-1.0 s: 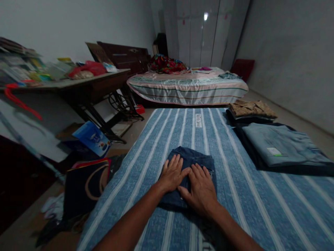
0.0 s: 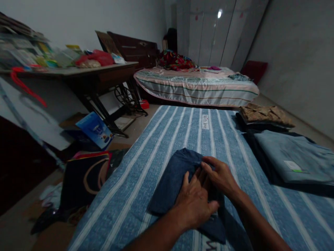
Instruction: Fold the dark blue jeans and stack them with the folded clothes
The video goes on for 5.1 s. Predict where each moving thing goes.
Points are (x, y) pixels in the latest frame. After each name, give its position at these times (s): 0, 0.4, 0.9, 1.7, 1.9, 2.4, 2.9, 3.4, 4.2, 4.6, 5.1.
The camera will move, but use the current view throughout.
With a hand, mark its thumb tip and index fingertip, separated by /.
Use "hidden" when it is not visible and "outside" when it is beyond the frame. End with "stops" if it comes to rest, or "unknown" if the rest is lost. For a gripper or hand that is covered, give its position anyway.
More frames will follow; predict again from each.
dark blue jeans: (188, 190) (189, 191) (186, 192) (182, 186) (182, 186) (182, 185) (182, 186) (183, 186) (182, 187) (182, 186) (181, 189)
left hand: (221, 204)/(215, 171) (221, 207)/(212, 176) (211, 202)/(216, 176) (182, 150)/(181, 153) (182, 153)/(181, 153) (181, 151)/(181, 150) (181, 151)/(181, 149) (183, 151)/(185, 150) (183, 149)/(183, 146) (182, 148)/(182, 142) (182, 150)/(183, 145)
right hand: (203, 163)/(200, 159) (187, 148)/(188, 148) (183, 150)/(185, 149) (188, 151)/(186, 153) (188, 150)/(186, 152) (183, 151)/(188, 153) (182, 150)/(186, 151) (183, 148)/(186, 148) stops

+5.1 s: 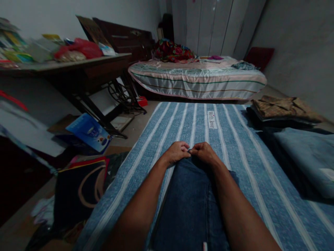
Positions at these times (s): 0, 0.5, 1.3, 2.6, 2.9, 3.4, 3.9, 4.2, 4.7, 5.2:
dark blue jeans: (191, 206) (190, 203) (195, 201) (195, 205) (197, 205) (195, 203) (193, 193) stops
left hand: (189, 156)/(190, 150) (188, 156)/(190, 153) (190, 156)/(193, 155) (188, 164)/(196, 158) (189, 160)/(193, 156) (187, 159)/(192, 153) (187, 157)/(192, 151) (188, 156)/(194, 151) (198, 152)/(196, 142) unknown
right hand: (190, 152)/(191, 155) (190, 153)/(192, 154) (196, 144)/(195, 150) (192, 178)/(187, 159) (195, 174)/(189, 164) (187, 195)/(189, 169) unknown

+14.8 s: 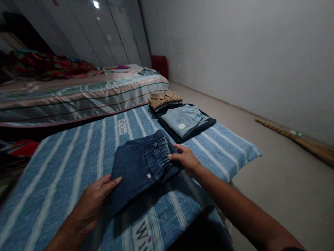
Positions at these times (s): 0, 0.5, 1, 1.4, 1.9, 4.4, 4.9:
dark blue jeans: (144, 169) (173, 111) (184, 117) (183, 118) (183, 119) (191, 120) (191, 120)
left hand: (127, 178)/(123, 178) (162, 119)/(159, 118) (179, 120)/(176, 121) (178, 121)/(177, 121) (178, 123)/(177, 124) unknown
right hand: (168, 157)/(166, 147) (189, 103)/(186, 98) (198, 107)/(199, 107) (179, 112)/(181, 106) (181, 117)/(183, 110) (131, 184)/(131, 187) (130, 183)/(131, 187)

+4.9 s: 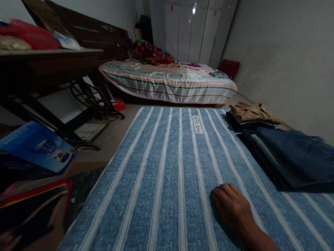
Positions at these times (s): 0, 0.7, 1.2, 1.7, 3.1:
navy top with beige trim: (101, 177) (190, 120) (202, 179) (183, 171) (211, 153)
right hand: (217, 194)/(213, 196) (227, 199)/(223, 199) (202, 215)/(198, 185) (196, 212)/(192, 208) unknown

